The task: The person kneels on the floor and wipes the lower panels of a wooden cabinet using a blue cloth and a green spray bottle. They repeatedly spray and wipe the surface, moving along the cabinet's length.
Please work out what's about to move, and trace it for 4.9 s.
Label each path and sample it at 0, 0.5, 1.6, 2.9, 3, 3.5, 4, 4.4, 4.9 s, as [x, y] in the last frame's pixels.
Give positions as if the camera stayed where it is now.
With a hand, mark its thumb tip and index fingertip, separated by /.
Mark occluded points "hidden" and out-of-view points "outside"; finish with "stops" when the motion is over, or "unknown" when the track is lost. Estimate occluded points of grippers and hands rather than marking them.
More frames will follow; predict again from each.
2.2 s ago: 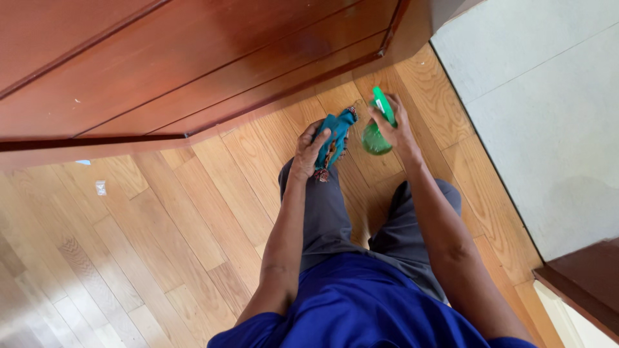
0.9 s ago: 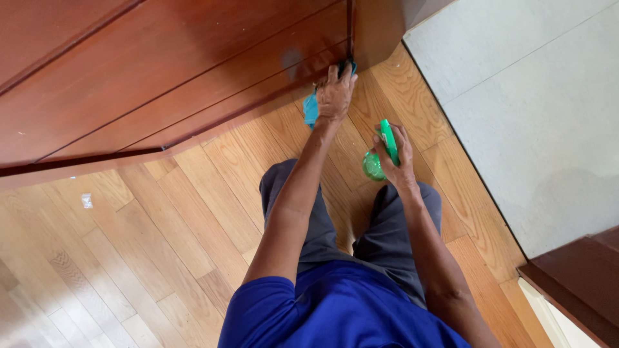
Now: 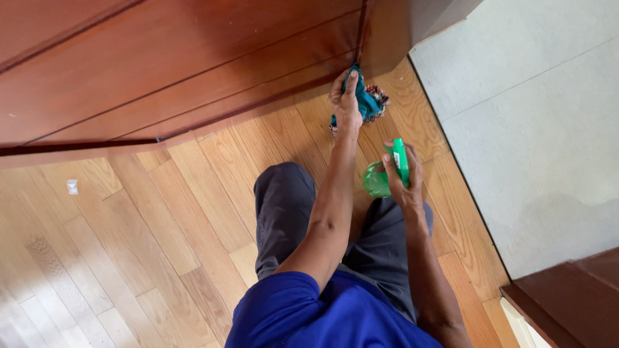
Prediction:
teal cloth with patterned trim: [366, 100] [340, 120] [315, 116] [305, 122] [312, 119] [371, 94] [377, 94] [367, 100] [325, 115]
green spray bottle: [386, 174] [385, 173] [366, 183] [357, 191] [362, 189] [373, 184] [368, 185] [367, 189] [364, 191]
left hand: [354, 75]/[354, 73] [355, 74]/[345, 80] [295, 100]/[291, 100] [345, 79]/[338, 77] [351, 77]/[343, 74] [345, 68]/[347, 67] [350, 69]/[346, 76] [337, 79]/[330, 81] [344, 73]/[342, 76]
right hand: [386, 156]/[387, 145] [383, 154]/[385, 144] [368, 165]/[366, 155] [359, 177]/[356, 165] [365, 175]/[363, 162] [377, 170]/[375, 157] [373, 171]/[370, 157] [372, 174]/[371, 160] [368, 177]/[366, 163]

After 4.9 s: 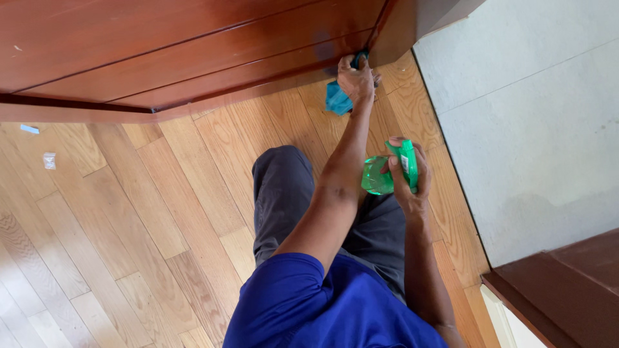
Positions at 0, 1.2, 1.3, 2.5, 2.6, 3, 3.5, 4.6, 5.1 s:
teal cloth with patterned trim: [339, 98] [350, 104] [349, 115] [350, 91] [354, 88] [359, 103] [364, 154] [325, 109] [329, 107]
green spray bottle: [388, 171] [380, 184] [380, 187] [411, 169] [411, 168] [405, 170] [388, 180] [405, 176] [407, 173]
left hand: [363, 56]/[360, 59] [346, 115]/[337, 104] [348, 111]/[337, 99] [383, 68]/[378, 58] [377, 67]/[377, 57] [362, 119]/[365, 106] [368, 140]/[383, 130] [364, 68]/[357, 60] [365, 63]/[361, 59]
right hand: [393, 157]/[393, 143] [379, 171]/[380, 159] [380, 172]/[381, 160] [416, 156]/[419, 144] [416, 155]/[419, 143] [399, 161]/[401, 149] [378, 176]/[374, 159] [402, 166]/[402, 154] [404, 165]/[405, 152]

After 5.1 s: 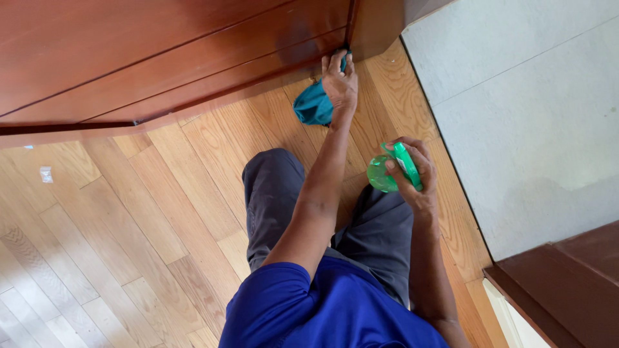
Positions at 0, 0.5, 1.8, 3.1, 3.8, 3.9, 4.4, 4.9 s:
teal cloth with patterned trim: [314, 102] [303, 102] [360, 85] [258, 125] [211, 142] [206, 146] [210, 143] [262, 123]
green spray bottle: [392, 170] [391, 172] [380, 172] [348, 194] [278, 210] [284, 210] [320, 201] [346, 192]
left hand: [348, 54]/[344, 50] [328, 57]/[315, 58] [340, 51]/[340, 60] [222, 102]/[217, 106] [168, 121]/[161, 121] [165, 121]/[159, 122] [222, 105]/[212, 104] [284, 80]/[281, 80]
right hand: [388, 162]/[389, 149] [390, 163]/[390, 150] [379, 164]/[378, 150] [346, 185]/[345, 172] [274, 204]/[270, 190] [279, 204]/[275, 190] [315, 195]/[312, 181] [343, 185]/[342, 171]

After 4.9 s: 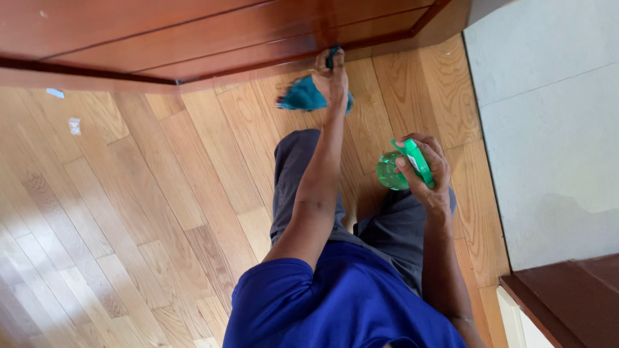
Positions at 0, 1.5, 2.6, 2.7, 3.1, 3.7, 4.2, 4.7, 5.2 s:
teal cloth with patterned trim: [308, 94] [376, 91] [238, 123] [238, 122] [211, 125] [206, 132] [229, 121] [227, 124] [222, 122]
green spray bottle: [401, 167] [420, 157] [270, 184] [265, 182] [256, 178] [250, 179] [246, 180] stops
left hand: [339, 51]/[335, 52] [409, 39]/[407, 53] [222, 87]/[217, 90] [220, 88]/[214, 91] [184, 92]/[184, 99] [194, 92]/[198, 96] [195, 89]/[204, 96] [193, 93]/[198, 97] [184, 95]/[191, 99]
right hand: [400, 160]/[401, 146] [420, 146]/[422, 133] [264, 176]/[261, 165] [260, 177]/[256, 164] [250, 174]/[246, 160] [244, 176]/[238, 163] [240, 177]/[234, 164] stops

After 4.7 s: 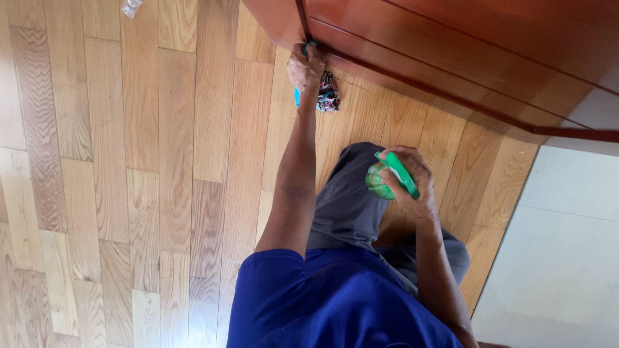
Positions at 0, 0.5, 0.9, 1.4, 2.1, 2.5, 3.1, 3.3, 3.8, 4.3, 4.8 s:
teal cloth with patterned trim: [323, 92] [326, 89] [310, 92] [301, 108] [315, 95] [303, 93] [307, 108] [293, 94] [264, 102] [179, 85] [116, 77]
green spray bottle: [389, 178] [391, 178] [392, 178] [390, 174] [393, 178] [393, 178] [406, 183] [408, 192] [421, 208] [321, 171] [185, 99]
left hand: [310, 44]/[308, 50] [309, 44]/[308, 49] [290, 81]/[287, 69] [288, 98]/[285, 102] [321, 67]/[309, 48] [319, 63]/[309, 41] [303, 99]/[302, 86] [317, 76]/[319, 59] [254, 76]/[250, 70] [151, 50]/[143, 45] [87, 41]/[78, 36]
right hand: [382, 170]/[384, 156] [384, 172]/[384, 157] [384, 170]/[385, 155] [382, 169]/[383, 155] [382, 172]/[384, 156] [384, 172]/[385, 157] [401, 172]/[401, 159] [408, 183]/[410, 170] [427, 194]/[429, 182] [315, 157]/[310, 145] [175, 82]/[169, 67]

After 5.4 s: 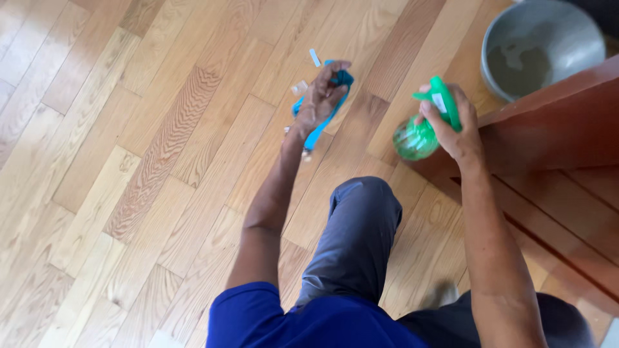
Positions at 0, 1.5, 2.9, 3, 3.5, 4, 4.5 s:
teal cloth with patterned trim: [324, 104] [294, 186] [520, 87] [519, 90] [544, 117] [565, 201] [503, 243]
green spray bottle: [425, 128] [322, 208] [490, 122] [490, 124] [513, 144] [542, 219] [478, 258]
orange scrub brush: hidden hidden outside outside outside [468, 8] [445, 50]
round gray basin: [543, 52] [543, 52] [543, 52] [543, 52] [543, 52] outside [523, 56]
left hand: [343, 92]/[345, 68] [296, 169]/[301, 145] outside outside outside outside [476, 44]/[477, 34]
right hand: [423, 100]/[425, 89] [310, 207]/[300, 183] [496, 119]/[506, 110] [494, 122]/[504, 113] [513, 141]/[529, 132] [536, 223]/[551, 218] [474, 262]/[484, 259]

